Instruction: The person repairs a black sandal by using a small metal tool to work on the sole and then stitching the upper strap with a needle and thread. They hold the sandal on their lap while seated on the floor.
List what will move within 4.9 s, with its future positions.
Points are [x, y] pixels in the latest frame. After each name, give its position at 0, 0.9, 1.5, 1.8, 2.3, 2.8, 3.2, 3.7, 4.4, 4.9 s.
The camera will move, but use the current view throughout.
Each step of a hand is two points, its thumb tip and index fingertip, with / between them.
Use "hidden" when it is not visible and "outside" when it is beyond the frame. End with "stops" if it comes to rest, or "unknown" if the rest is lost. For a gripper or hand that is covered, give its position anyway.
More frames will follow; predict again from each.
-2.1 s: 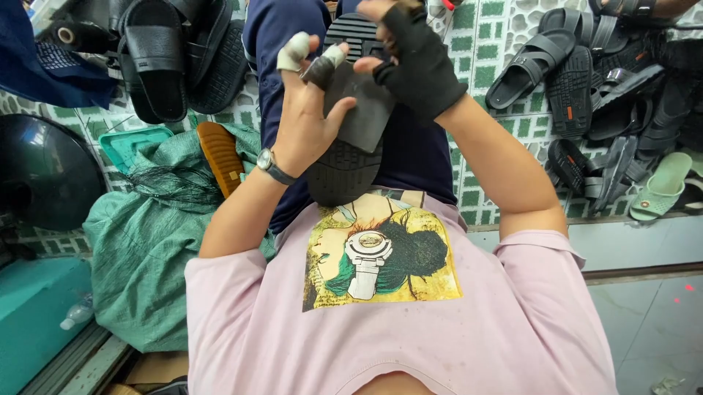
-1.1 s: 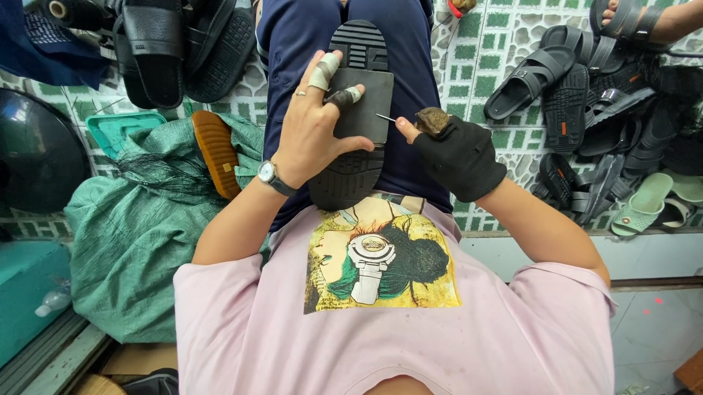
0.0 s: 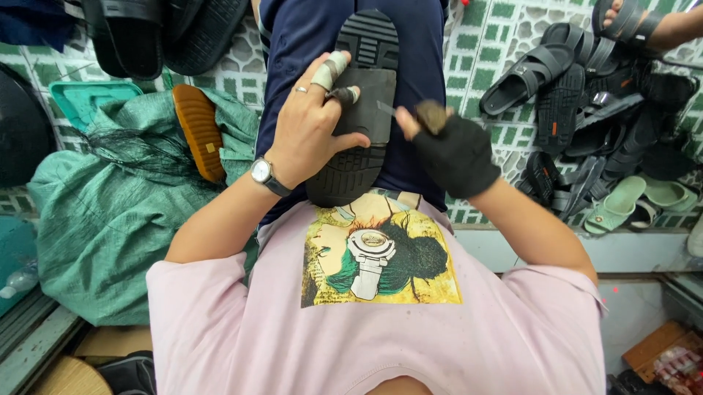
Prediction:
wooden-handled awl: [424, 115] [426, 137] [429, 135] [427, 135] [425, 136] [425, 114] [426, 138] [424, 112] [424, 126] [427, 111]
right hand: [409, 124]/[396, 112] [404, 140]/[427, 153] [408, 139]/[403, 129] [401, 141]/[408, 134] [401, 147]/[395, 133] [417, 123]/[397, 106] [406, 148]/[396, 130] [413, 121]/[397, 104] [402, 133]/[404, 122] [409, 114]/[400, 100]

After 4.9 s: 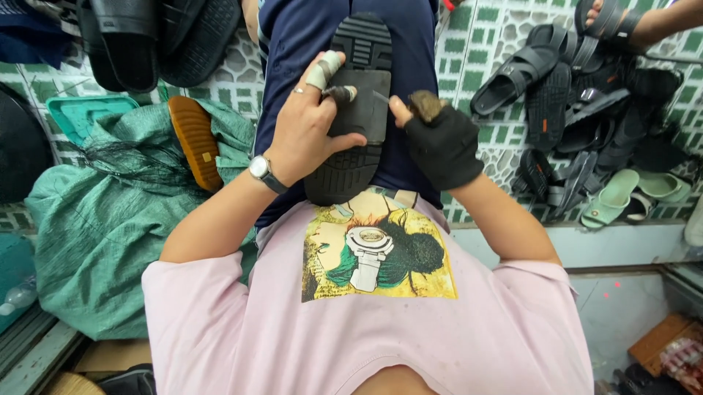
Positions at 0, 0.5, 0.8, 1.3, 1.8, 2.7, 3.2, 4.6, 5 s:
wooden-handled awl: [418, 106] [418, 131] [419, 131] [418, 125] [416, 110] [417, 111] [423, 128] [420, 123] [423, 142]
right hand: [402, 110]/[392, 97] [396, 144]/[394, 130] [402, 145]/[392, 129] [400, 138]/[390, 119] [401, 119]/[388, 105] [400, 121]/[388, 105] [399, 133]/[399, 125] [410, 143]/[394, 124] [412, 158]/[407, 134]

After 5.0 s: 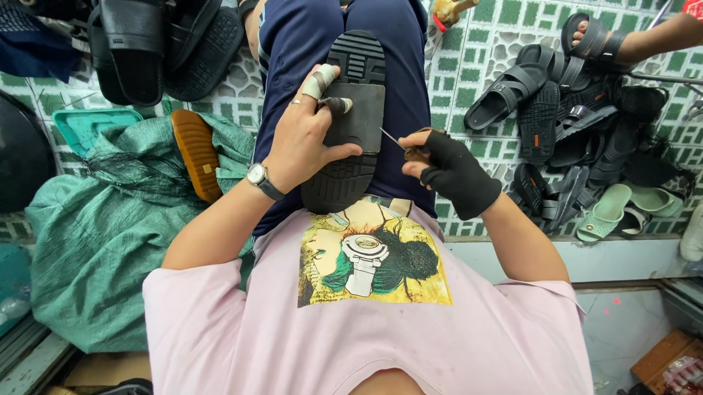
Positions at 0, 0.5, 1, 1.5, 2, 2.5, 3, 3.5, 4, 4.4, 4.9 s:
wooden-handled awl: [415, 153] [415, 125] [417, 137] [415, 131] [411, 123] [413, 134] [417, 142] [413, 120] [414, 129] [410, 119] [416, 127]
right hand: [406, 168]/[400, 145] [400, 146]/[390, 127] [403, 155]/[394, 140] [399, 149]/[390, 132] [395, 138]/[387, 120] [398, 152]/[391, 135] [402, 161]/[393, 141] [403, 141]/[390, 118] [394, 149]/[391, 130] [391, 139]/[385, 112] [397, 147]/[389, 128]

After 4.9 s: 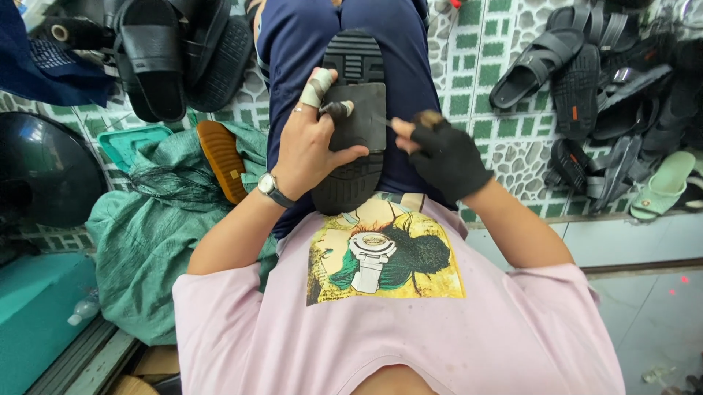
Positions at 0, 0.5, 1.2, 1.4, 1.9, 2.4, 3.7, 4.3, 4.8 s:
wooden-handled awl: [423, 121] [422, 132] [417, 115] [423, 136] [418, 126] [428, 111] [420, 134] stops
right hand: [406, 143]/[394, 124] [404, 152]/[395, 135] [401, 134]/[390, 115] [409, 153]/[398, 138] [411, 149]/[392, 127] [415, 126]/[400, 108] [410, 152]/[391, 134] [406, 148]/[390, 132] [396, 135]/[425, 155]

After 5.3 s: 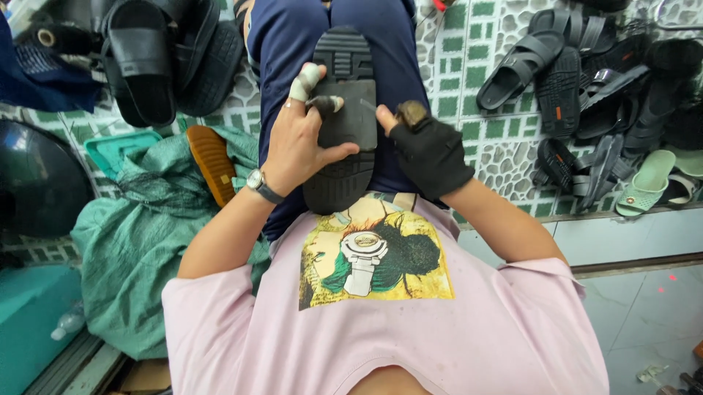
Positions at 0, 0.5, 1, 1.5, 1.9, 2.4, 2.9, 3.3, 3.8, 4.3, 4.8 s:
black sandal: [342, 121] [347, 102] [347, 59] [349, 64] [349, 68] [348, 69] [350, 55] [353, 93] [346, 144] [343, 126] [389, 120]
dark gray sandpaper sheet: [345, 115] [344, 103] [342, 78] [345, 81] [344, 85] [346, 86] [342, 80] [345, 101] [355, 152] [482, 75] [436, 82]
wooden-handled awl: [406, 112] outside hidden hidden hidden hidden hidden hidden [476, 119] [518, 94] [470, 84]
left hand: [357, 147]/[335, 101] [344, 117]/[336, 88] [340, 92]/[333, 65] [340, 97]/[335, 70] [339, 98]/[334, 72] [339, 99]/[334, 73] [339, 88]/[336, 60] [342, 109]/[339, 82] [350, 158]/[334, 134] [324, 149]/[292, 110] [389, 172]/[360, 110]
right hand: [397, 126]/[377, 111] outside [447, 4]/outside [446, 10]/[449, 2] [460, 13]/[462, 9] [452, 16]/[455, 11] [434, 6]/[420, 13] outside [456, 118]/[464, 91] [506, 73]/[513, 71] [481, 68]/[470, 62]

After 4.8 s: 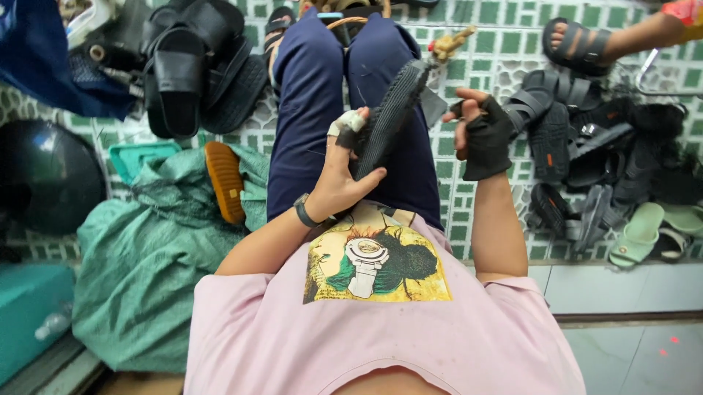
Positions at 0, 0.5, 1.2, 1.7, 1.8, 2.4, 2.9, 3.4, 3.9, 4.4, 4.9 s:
black sandal: [389, 123] [394, 150] [366, 136] [363, 131] [366, 130] [370, 126] [371, 124] [366, 126] [362, 122] [357, 116] [363, 119]
wooden-handled awl: [461, 110] [455, 134] [451, 104] [432, 126] [434, 123] [437, 122] [417, 131] [433, 135] [494, 126] [402, 125] [423, 118]
black thread: hidden hidden hidden [315, 117] [361, 140] [319, 123] [316, 119] [327, 129] [420, 138] [375, 186] [393, 144]
left hand: [386, 169]/[365, 112] [378, 192]/[401, 185] [395, 162]/[394, 138] [256, 105]/[246, 73] [352, 152]/[339, 129] [400, 157]/[389, 129] [400, 154]/[375, 139] [379, 155]/[385, 143] [402, 148]/[395, 140] [373, 165]/[370, 124] [353, 139]/[340, 135]
right hand: [470, 97]/[462, 92] [422, 141]/[425, 126] [431, 125]/[422, 102] [427, 144]/[408, 117] [426, 145]/[410, 116] [438, 145]/[405, 124] [427, 145]/[392, 126] [421, 167]/[406, 129] [496, 151]/[441, 133] [385, 152]/[375, 144] [407, 161]/[405, 146]

